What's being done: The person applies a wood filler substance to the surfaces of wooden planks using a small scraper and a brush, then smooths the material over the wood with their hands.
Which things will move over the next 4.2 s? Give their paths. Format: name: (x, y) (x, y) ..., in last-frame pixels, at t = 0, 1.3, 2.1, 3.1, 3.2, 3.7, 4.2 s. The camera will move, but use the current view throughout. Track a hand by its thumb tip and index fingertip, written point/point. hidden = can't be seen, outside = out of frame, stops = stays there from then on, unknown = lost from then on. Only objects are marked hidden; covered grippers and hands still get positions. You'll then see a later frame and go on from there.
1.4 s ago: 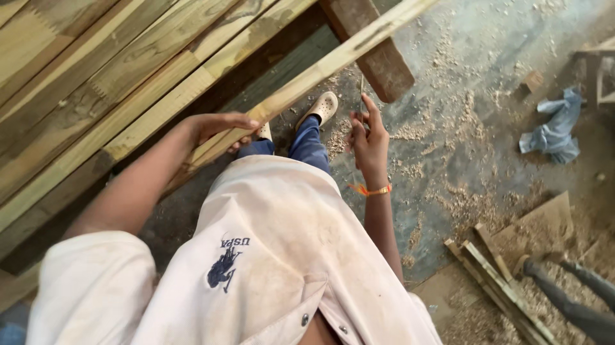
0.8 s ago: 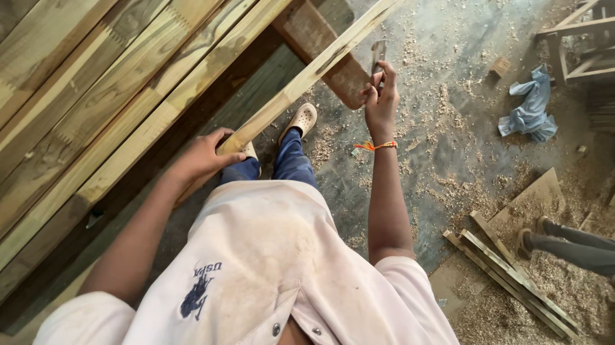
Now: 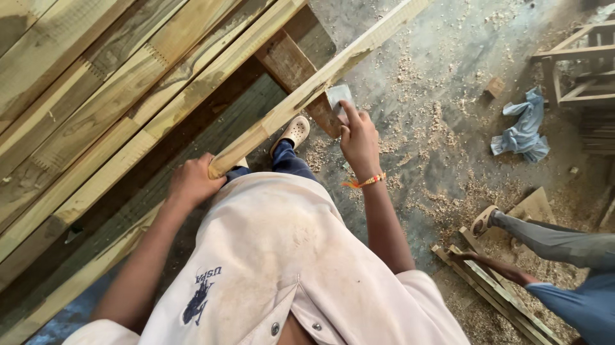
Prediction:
metal scraper with brown handle: (341, 105) (321, 109) (285, 133) (447, 5) (441, 1) outside (399, 49)
long pale wooden plank: (248, 143) (240, 152) (239, 146) (241, 109) (240, 111) (242, 106) (225, 110)
left hand: (225, 179)/(214, 162) (229, 179)/(219, 164) (231, 173)/(215, 160) (207, 152)/(192, 139) (209, 157)/(191, 135) (207, 146)/(193, 122) (196, 152)/(192, 145)
right hand: (351, 118)/(348, 98) (319, 127)/(323, 102) (284, 152)/(285, 144) (431, 31)/(447, 13) (428, 25)/outside (441, 12)/(441, 13) (398, 67)/(396, 59)

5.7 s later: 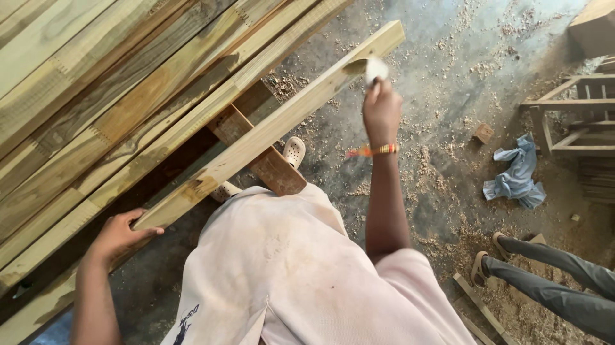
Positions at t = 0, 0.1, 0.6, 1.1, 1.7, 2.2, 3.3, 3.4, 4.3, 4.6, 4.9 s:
metal scraper with brown handle: (376, 74) (381, 68) (366, 91) (374, 69) (366, 69) (347, 126) (314, 132) (304, 137) (243, 157) (214, 162) (206, 160)
long pale wooden plank: (197, 187) (199, 185) (201, 182) (200, 182) (204, 188) (207, 188) (174, 188) (158, 213) (171, 287) (149, 315) (167, 298)
left hand: (162, 232)/(152, 213) (165, 233)/(153, 216) (170, 204)/(163, 214) (163, 195)/(164, 215) (159, 189)/(163, 206) (200, 210)/(179, 198) (208, 176)/(190, 170) (201, 185)/(174, 175) (169, 239)/(121, 237) (161, 296)/(142, 314) (173, 307)/(173, 284)
right hand: (368, 88)/(371, 79) (371, 79)/(373, 74) (361, 107)/(365, 96) (370, 93)/(378, 67) (365, 84)/(363, 81) (347, 138)/(351, 131) (320, 141)/(320, 136) (313, 145)/(312, 139) (255, 161)/(248, 152) (229, 166)/(222, 158) (219, 162)/(214, 155)

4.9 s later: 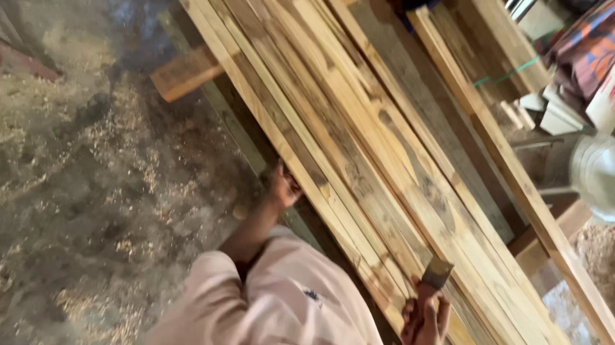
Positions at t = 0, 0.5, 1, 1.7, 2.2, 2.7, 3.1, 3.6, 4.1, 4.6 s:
metal scraper with brown handle: (432, 283) (420, 278) (434, 275) (459, 317) outside outside outside outside outside outside
long pale wooden plank: (298, 172) (295, 176) (483, 298) stops
long pale wooden plank: (315, 134) (315, 134) (346, 153) (408, 195) (387, 277) (378, 284) (377, 263) (370, 256) (354, 255) (363, 267)
left hand: (274, 160)/(287, 161) (277, 156)/(297, 153) (364, 205)/(380, 175) (398, 216)/(408, 191) (404, 261)/(376, 242) (391, 293)/(363, 276) (395, 277)/(365, 268) (383, 260)/(359, 254) (362, 274)/(351, 256) (360, 283)/(367, 254)
right hand: (431, 296)/(435, 291) (419, 295)/(422, 288) (432, 292)/(436, 285) (448, 334)/(451, 327) outside outside outside outside outside outside

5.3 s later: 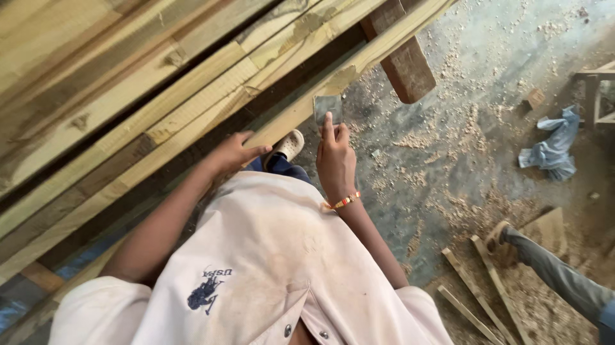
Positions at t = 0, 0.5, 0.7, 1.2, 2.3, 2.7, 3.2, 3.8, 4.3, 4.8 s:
metal scraper with brown handle: (328, 115) (322, 123) (357, 102) (332, 108) (312, 120) (363, 112) (322, 114) (296, 118) (274, 132) (292, 125)
long pale wooden plank: (259, 142) (262, 145) (261, 137) (270, 134) (269, 145) (265, 140) (216, 161) (234, 153) stops
left hand: (270, 150)/(252, 132) (276, 157)/(254, 138) (273, 151)/(251, 130) (276, 152)/(259, 119) (276, 164)/(261, 134) (263, 157)/(256, 126) (224, 172)/(203, 155) (237, 168)/(223, 149) (242, 155)/(226, 155) (247, 133)/(250, 138)
right hand: (329, 132)/(335, 108) (319, 144)/(326, 123) (349, 121)/(352, 112) (327, 128)/(331, 115) (312, 137)/(314, 123) (355, 130)/(362, 122) (318, 135)/(326, 126) (294, 137)/(299, 120) (275, 147)/(276, 140) (290, 149)/(296, 125)

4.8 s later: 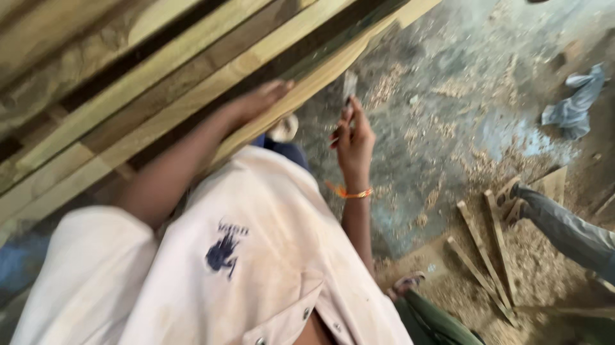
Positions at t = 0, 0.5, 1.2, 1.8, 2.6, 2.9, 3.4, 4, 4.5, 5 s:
metal scraper with brown handle: (349, 94) (377, 60) (364, 66) (371, 56) (350, 81) (359, 74) (344, 82) (356, 82) (324, 99) (314, 103)
left hand: (292, 94)/(289, 99) (278, 125)/(260, 100) (280, 121)/(263, 97) (268, 114)/(268, 124) (273, 136)/(255, 103) (272, 134)/(263, 110) (272, 134)/(255, 105) (273, 136)/(257, 106) (270, 130)/(261, 112) (260, 108)/(246, 110)
right hand: (341, 119)/(353, 94) (367, 85)/(376, 63) (357, 87)/(357, 82) (361, 87)/(374, 64) (349, 101)/(353, 83) (350, 95)/(363, 71) (340, 109)/(351, 80) (345, 111)/(352, 90) (321, 129)/(329, 109) (318, 125)/(318, 110)

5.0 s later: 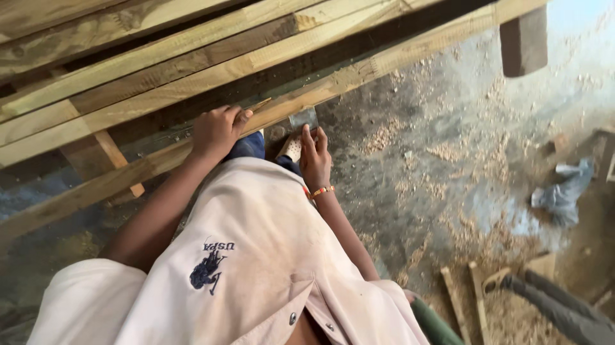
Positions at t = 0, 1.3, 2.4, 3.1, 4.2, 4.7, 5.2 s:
metal scraper with brown handle: (304, 123) (332, 184) (247, 168) (280, 165) (474, 149) (444, 175) (316, 168)
long pale wooden plank: (259, 115) (187, 143) (195, 128) (211, 134) (201, 120) (217, 124) (231, 141)
left hand: (252, 115)/(240, 118) (205, 114)/(183, 99) (195, 150)/(175, 119) (190, 148)/(176, 135) (190, 137)/(175, 113) (201, 139)/(189, 115) (211, 154)/(199, 129)
right hand: (305, 145)/(306, 129) (328, 182)/(327, 188) (255, 172)/(262, 168) (282, 177)/(287, 181) (328, 126)/(317, 123) (352, 136)/(344, 134) (304, 180)/(295, 179)

